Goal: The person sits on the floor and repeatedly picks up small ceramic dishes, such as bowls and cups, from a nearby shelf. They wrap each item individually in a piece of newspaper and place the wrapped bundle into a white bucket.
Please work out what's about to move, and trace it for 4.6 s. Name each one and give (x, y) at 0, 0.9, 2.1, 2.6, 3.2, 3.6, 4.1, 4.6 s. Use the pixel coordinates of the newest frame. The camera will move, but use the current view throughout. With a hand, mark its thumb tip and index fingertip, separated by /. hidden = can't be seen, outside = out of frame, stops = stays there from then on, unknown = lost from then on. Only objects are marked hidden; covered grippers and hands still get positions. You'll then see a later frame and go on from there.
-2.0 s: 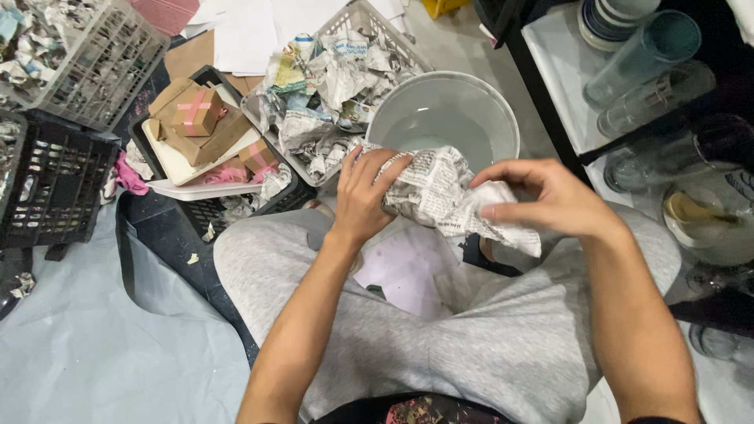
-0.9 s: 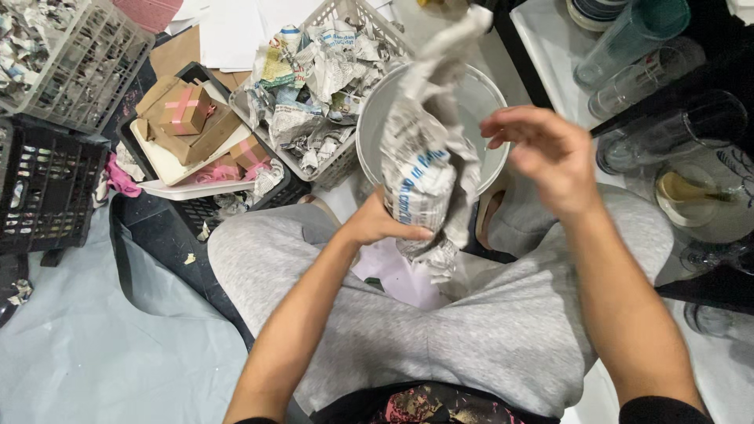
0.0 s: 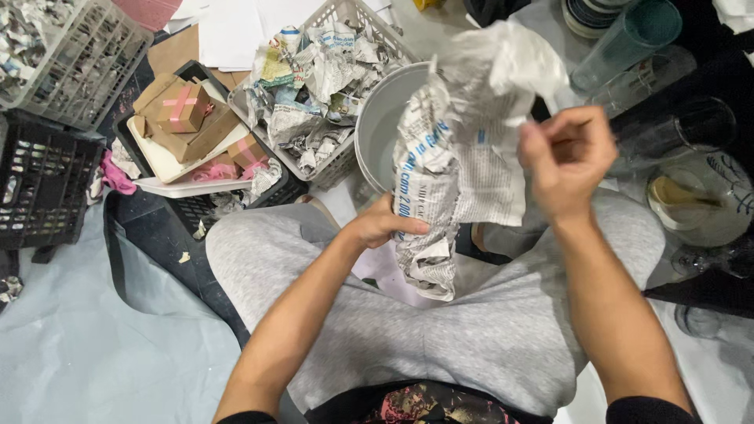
crumpled newspaper sheet: (462, 147) (476, 189) (463, 208) (459, 214) (463, 209) (452, 164) (399, 138) (390, 143)
left hand: (422, 229)/(431, 195) (426, 221)/(441, 203) (399, 204)/(429, 205) (396, 210)/(427, 215) (394, 207)/(428, 212) (406, 181)/(433, 186) (358, 153)/(399, 149) (346, 151)/(395, 145)
right hand: (527, 121)/(547, 119) (492, 129)/(486, 117) (537, 117)/(562, 86) (519, 164)/(513, 146) (542, 121)/(539, 102) (537, 105)/(551, 76) (442, 222)/(437, 200) (434, 174)/(459, 128)

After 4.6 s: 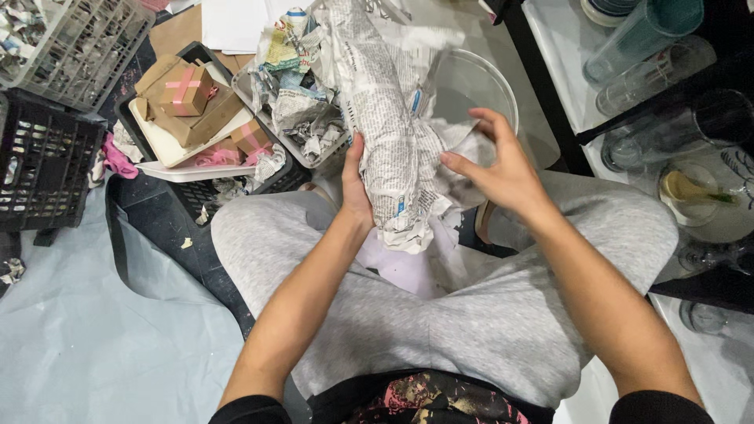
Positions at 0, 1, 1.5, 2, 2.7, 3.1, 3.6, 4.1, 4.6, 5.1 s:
crumpled newspaper sheet: (398, 127) (457, 112) (480, 124) (503, 131) (442, 110) (401, 93) (418, 88) (345, 97) (427, 100) (487, 99)
tall clear drinking glass: hidden hidden hidden hidden (359, 129) (357, 123) (376, 106) (698, 130) outside hidden
left hand: (353, 136)/(403, 130) (388, 140)/(427, 151) (402, 146)/(432, 155) (414, 152)/(433, 161) (316, 130)/(356, 118) (315, 145)/(368, 129) (302, 129)/(337, 106) (275, 117)/(300, 78) (352, 105)/(378, 68) (411, 104)/(435, 66)
right hand: (443, 160)/(469, 113) (463, 159)/(462, 132) (520, 139)/(517, 104) (590, 121)/(582, 86) (583, 90)/(614, 54) (365, 161)/(369, 114) (379, 165)/(392, 101) (607, 168)/(701, 108) outside unknown

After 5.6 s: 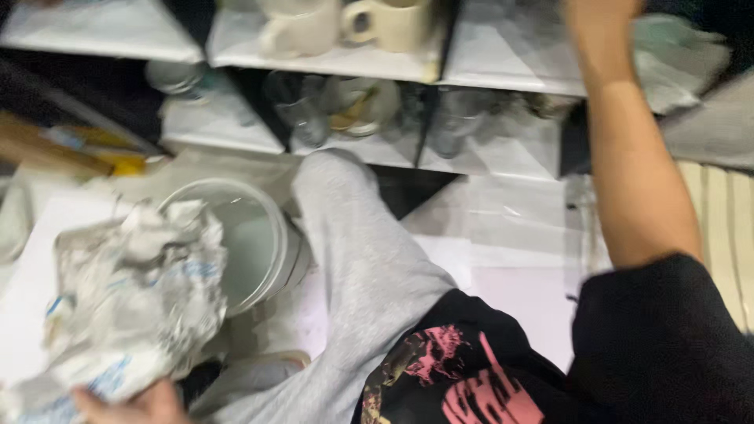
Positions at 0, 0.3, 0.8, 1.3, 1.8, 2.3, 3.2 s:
crumpled newspaper sheet: (135, 306) (131, 308) (110, 350) (157, 376) (189, 348) (203, 305) (156, 339)
left hand: (73, 394)/(79, 344) (103, 390)/(122, 343) (123, 416)/(127, 379) outside outside (118, 402)/(109, 380) outside
right hand: (578, 19)/outside (375, 225)/(369, 215) (174, 331)/(112, 293) (192, 274)/(188, 266) (178, 266)/(164, 257) (191, 223)/(192, 225) (155, 217)/(148, 200)

